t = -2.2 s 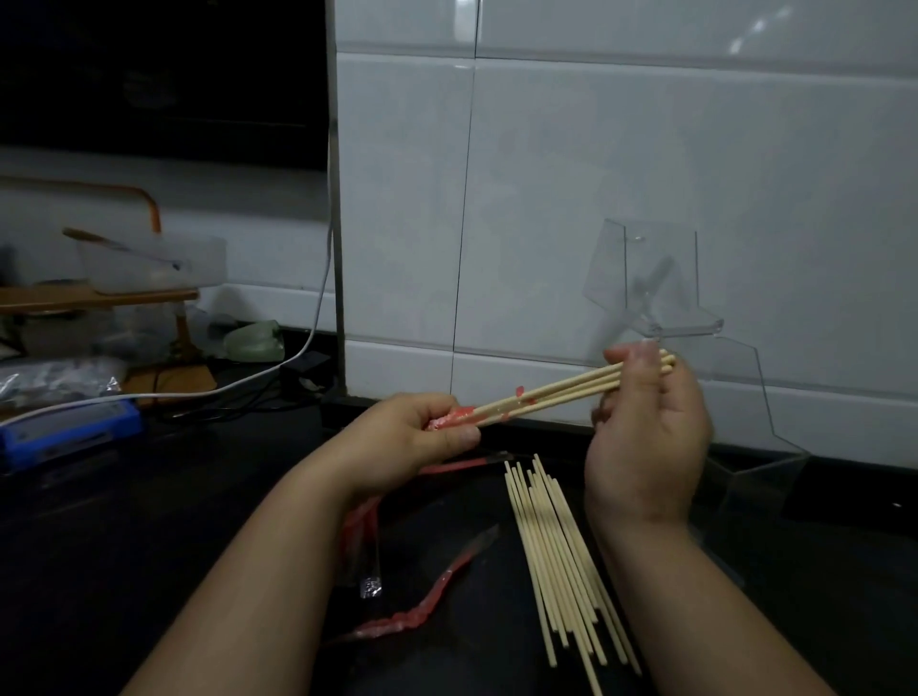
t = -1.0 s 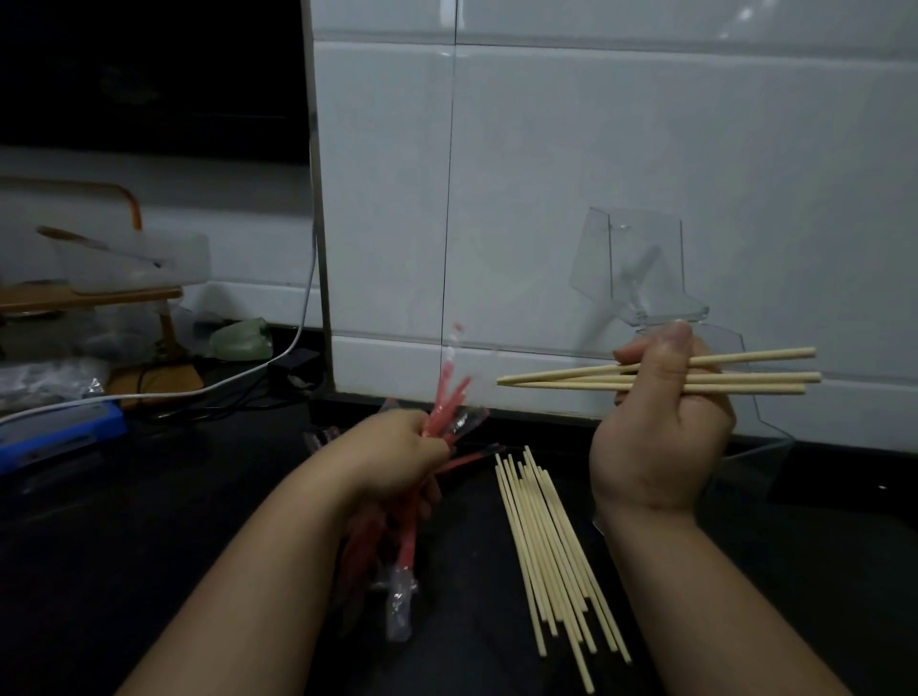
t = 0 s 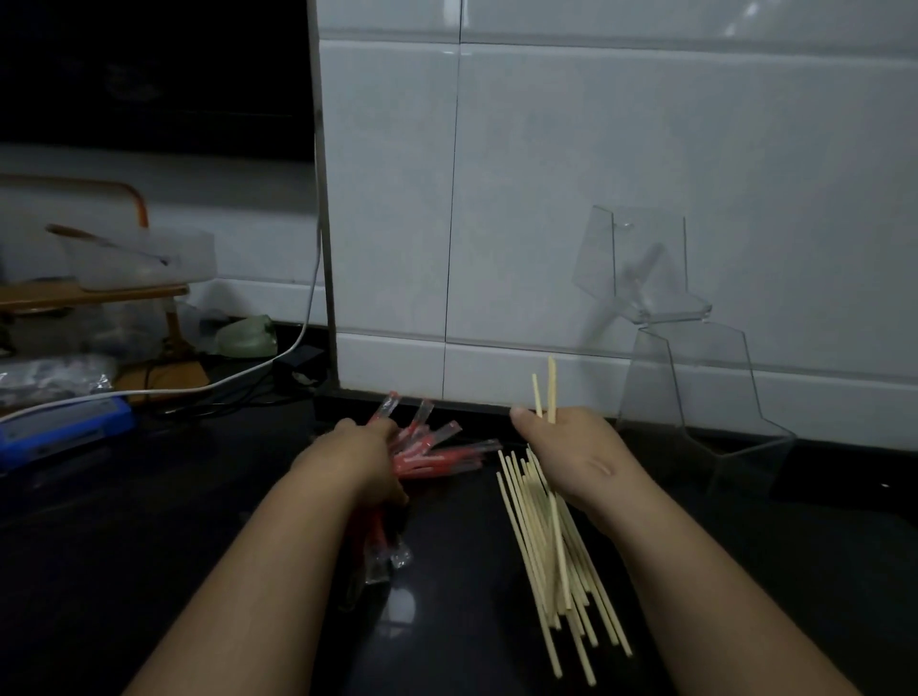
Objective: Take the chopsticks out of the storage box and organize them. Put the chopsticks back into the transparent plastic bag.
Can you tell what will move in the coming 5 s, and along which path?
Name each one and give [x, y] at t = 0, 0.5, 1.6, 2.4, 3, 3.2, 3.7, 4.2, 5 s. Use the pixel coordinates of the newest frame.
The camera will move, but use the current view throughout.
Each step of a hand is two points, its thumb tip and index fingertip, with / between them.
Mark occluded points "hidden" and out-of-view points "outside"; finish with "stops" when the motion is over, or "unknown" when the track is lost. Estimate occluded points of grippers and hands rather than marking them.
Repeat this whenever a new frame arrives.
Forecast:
bunch of red and clear plastic sleeves: [393, 481] [391, 457] [379, 478] [292, 490] stops
wooden chopstick: hidden hidden hidden hidden [537, 463] [529, 406] [542, 382] [509, 418] [513, 421]
red and clear plastic sleeve: hidden hidden hidden hidden [411, 436] [403, 396] [448, 459] [429, 494] [419, 480]
left hand: [405, 504]/[393, 422] [382, 476]/[384, 411] [426, 483]/[411, 397] [439, 453]/[419, 425] [414, 428]/[416, 424] [415, 383]/[422, 393] [482, 429]/[484, 436] [482, 392]/[487, 390] [476, 419]/[487, 402]
right hand: [514, 400]/[519, 449] [520, 479]/[529, 467] [537, 485]/[529, 474] [530, 476]/[526, 457] [531, 454]/[525, 430] [533, 410]/[524, 385] [509, 380]/[504, 391] [462, 408]/[468, 427] [465, 433]/[467, 436]

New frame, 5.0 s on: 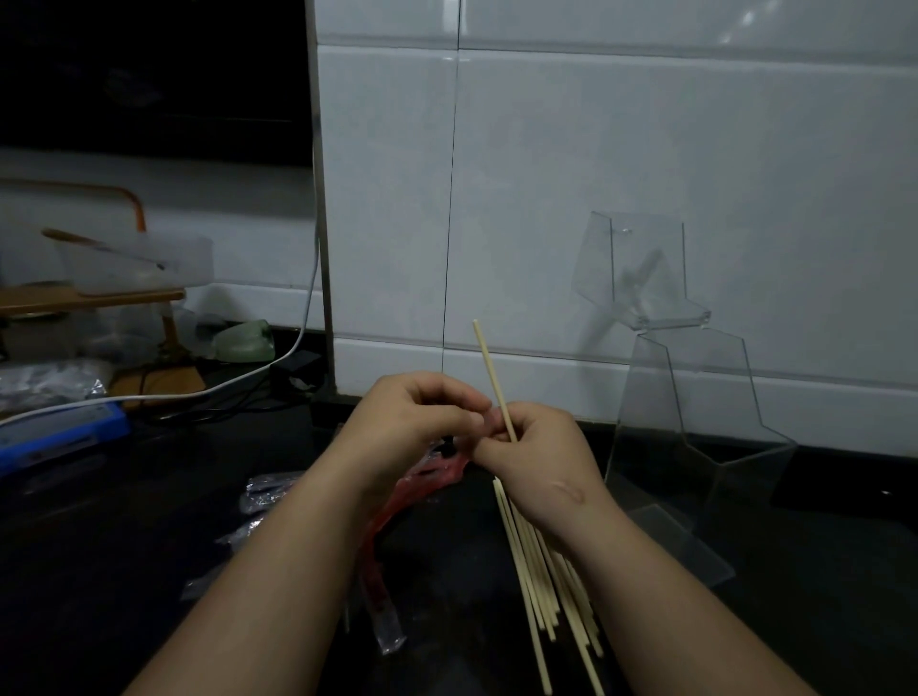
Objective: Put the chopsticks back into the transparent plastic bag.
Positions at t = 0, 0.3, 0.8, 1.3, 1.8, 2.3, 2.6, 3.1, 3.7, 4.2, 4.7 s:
wooden chopstick: [511, 428] [509, 427] [658, 331] [632, 343] [521, 389] [505, 402] [488, 418] [421, 464] [427, 476] [430, 477] [424, 485]
left hand: [473, 426]/[485, 408] [482, 422]/[481, 414] [465, 394]/[464, 375] [472, 403]/[471, 385] [485, 415]/[484, 391] [483, 423]/[485, 395] [483, 424]/[485, 395] [478, 413]/[475, 389] [483, 417]/[481, 383] [471, 410]/[476, 387] [470, 405]/[470, 382]
right hand: [463, 440]/[465, 443] [459, 439]/[462, 429] [627, 328]/[590, 335] [608, 334]/[576, 345] [522, 359]/[504, 373] [575, 351]/[612, 304] [560, 358]/[602, 314] [516, 403]/[488, 394] [494, 393]/[483, 407] [493, 395]/[488, 403] [483, 396]/[482, 400]

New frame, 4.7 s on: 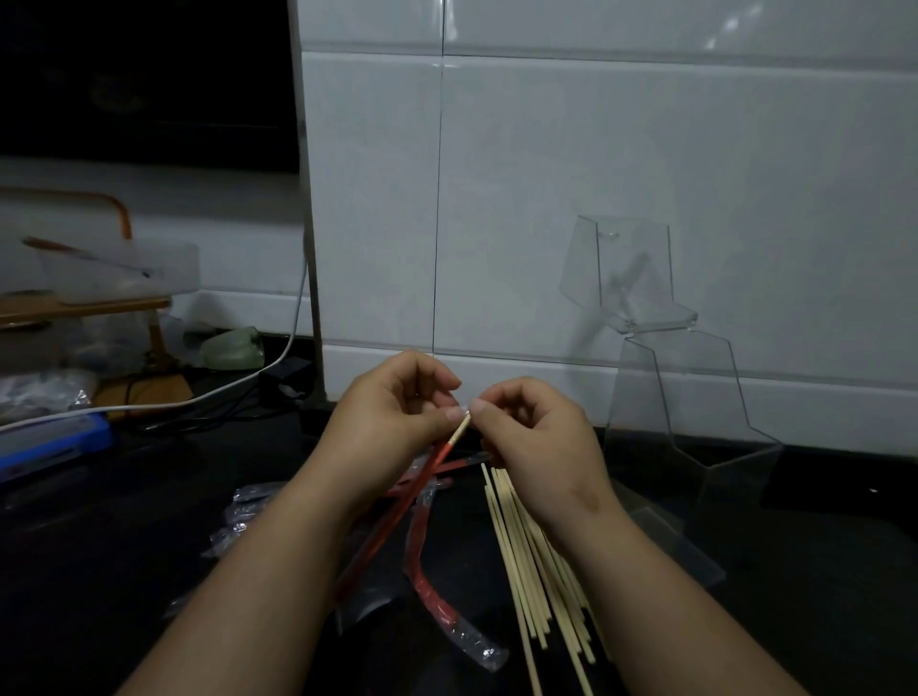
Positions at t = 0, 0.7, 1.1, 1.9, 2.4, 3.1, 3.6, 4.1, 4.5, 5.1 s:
clear plastic storage box with lid: [680, 420] [680, 420] [680, 420] [680, 420] [680, 420] [643, 424] [627, 387] [593, 377] [595, 406] [595, 406]
pile of wooden chopsticks: [539, 564] [539, 564] [539, 564] [539, 564] [539, 564] [539, 564] [525, 557] [487, 554] [480, 569] [480, 569]
wooden chopstick: [409, 495] [483, 421] [577, 346] [842, 295] [777, 277] [623, 456] stops
red and clear plastic sleeve: [406, 499] [483, 421] [577, 346] [850, 294] [779, 270] [623, 456] stops
left hand: [459, 411]/[458, 388] [471, 424]/[472, 436] [461, 392]/[472, 406] [477, 409]/[483, 415] [475, 408]/[482, 414] [473, 407]/[480, 413] [479, 408]/[487, 411] [470, 409]/[480, 409] [445, 423]/[458, 420] [428, 484]/[418, 478]
right hand: [471, 402]/[471, 406] [529, 353]/[528, 357] [597, 313]/[585, 324] [905, 278]/[915, 266] [755, 274]/[735, 263] [614, 365]/[601, 378] [559, 343]/[577, 306] [521, 370]/[514, 325] [533, 367]/[520, 345] [443, 446]/[429, 441]

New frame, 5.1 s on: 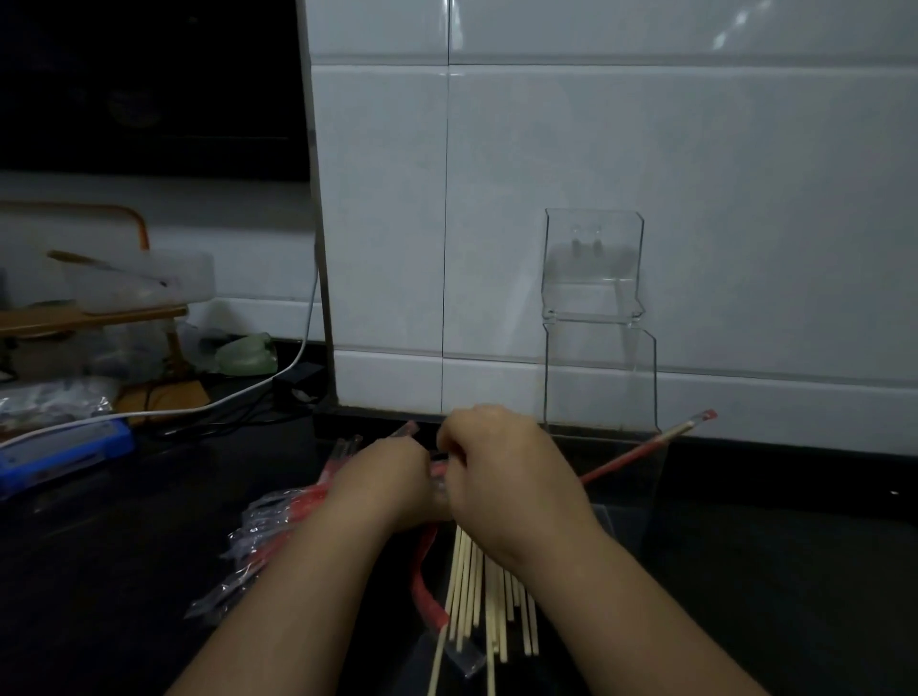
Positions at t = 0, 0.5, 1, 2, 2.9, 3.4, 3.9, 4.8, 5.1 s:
wooden chopstick: [450, 603] [447, 603] [456, 590] [434, 485] [526, 336] [556, 306] [558, 299] [544, 290] [545, 286]
red and clear plastic sleeve: [419, 574] [376, 562] [396, 534] [395, 494] [402, 500] [413, 496] [399, 494] [427, 493] [426, 496]
left hand: [438, 488]/[428, 481] [421, 466]/[421, 464] [419, 447]/[421, 456] [421, 440]/[429, 434] [419, 401]/[423, 368] [428, 414]/[441, 382] [432, 380]/[445, 376] [458, 390]/[465, 378] [458, 391]/[462, 373]
right hand: [453, 450]/[439, 444] [452, 532]/[458, 517] [436, 531]/[449, 525] [439, 465]/[411, 464] [486, 338]/[467, 336] [497, 317]/[493, 306] [502, 317]/[496, 293] [503, 319]/[524, 266] [499, 316]/[517, 267]

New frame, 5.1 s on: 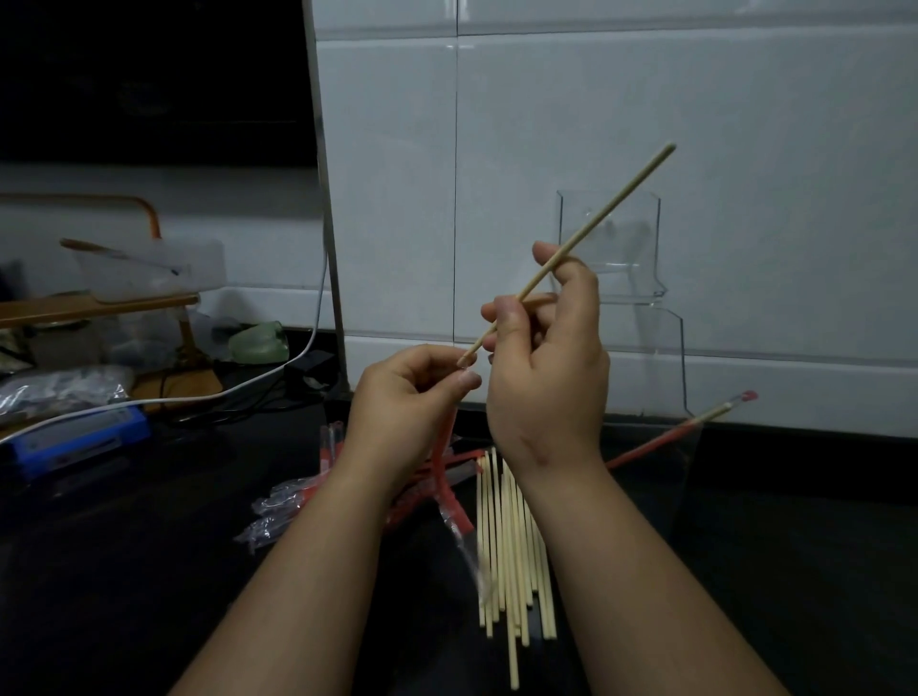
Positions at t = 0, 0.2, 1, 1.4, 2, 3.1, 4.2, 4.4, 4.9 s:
wooden chopstick: [562, 254] [574, 240] [597, 228] [550, 249] [546, 289] [433, 409] [484, 388] [489, 383] [453, 342]
red and clear plastic sleeve: [439, 474] [426, 480] [455, 475] [446, 480] [413, 486] [422, 438] [484, 388] [489, 383] [453, 342]
left hand: [470, 374]/[474, 355] [460, 367]/[471, 350] [472, 378]/[474, 372] [475, 375]/[480, 363] [468, 374]/[482, 372] [460, 360]/[455, 349] [479, 390]/[489, 381] [485, 392]/[493, 380] [452, 359]/[462, 340]
right hand: [512, 294]/[531, 242] [521, 289]/[541, 232] [530, 282]/[555, 224] [509, 295]/[531, 235] [563, 279]/[669, 185] [502, 342]/[461, 326] [526, 284]/[549, 290] [545, 282]/[566, 292] [480, 299]/[488, 274]

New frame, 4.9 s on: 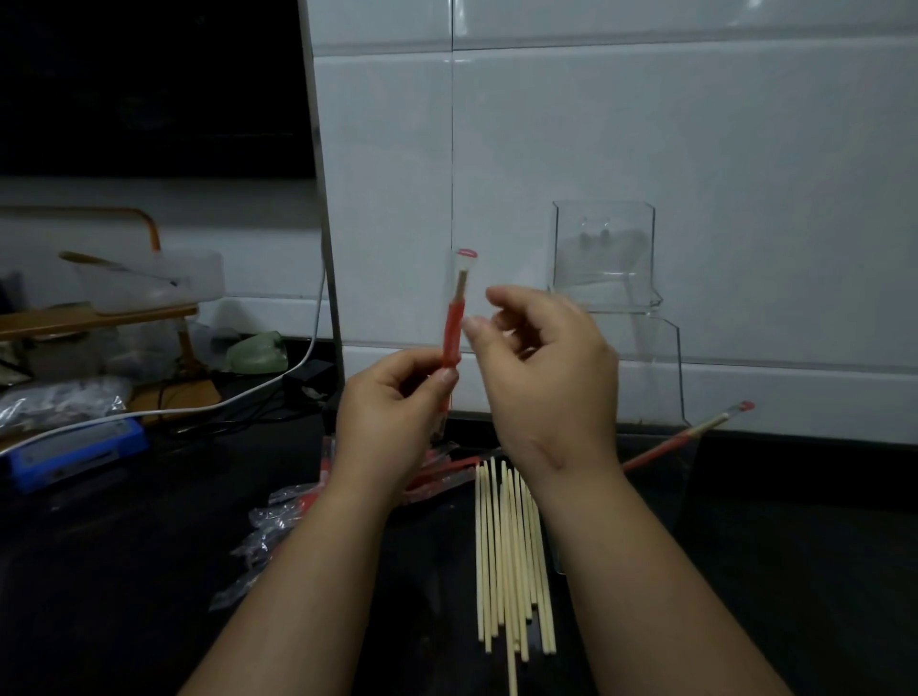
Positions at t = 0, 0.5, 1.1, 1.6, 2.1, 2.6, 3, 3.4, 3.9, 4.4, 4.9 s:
wooden chopstick: [450, 352] [554, 271] [594, 286] [596, 373] [597, 455] stops
red and clear plastic sleeve: [450, 352] [554, 271] [594, 283] [596, 371] [597, 455] stops
wooden chopstick: hidden hidden hidden hidden hidden hidden [471, 559] [468, 561] [471, 563] [455, 505] [447, 494]
red and clear plastic sleeve: hidden hidden hidden hidden hidden [427, 446] [430, 444] [431, 444] [428, 435] [403, 413] [412, 421]
left hand: [449, 369]/[459, 350] [461, 377]/[466, 354] [449, 392]/[462, 383] [454, 476]/[448, 470] [433, 449]/[441, 448] [414, 440]/[428, 433] [416, 439]/[429, 432] [416, 438]/[428, 434] [414, 432]/[423, 431] [398, 416]/[416, 416] [407, 412]/[420, 417]
right hand: [476, 310]/[483, 285] [545, 267]/[536, 265] [592, 277]/[597, 248] [483, 334]/[477, 335] [458, 481]/[452, 466] [458, 511]/[465, 477] [461, 505]/[465, 476] [457, 499]/[459, 476] [450, 503]/[460, 482] [429, 446]/[469, 418] [444, 432]/[465, 399]

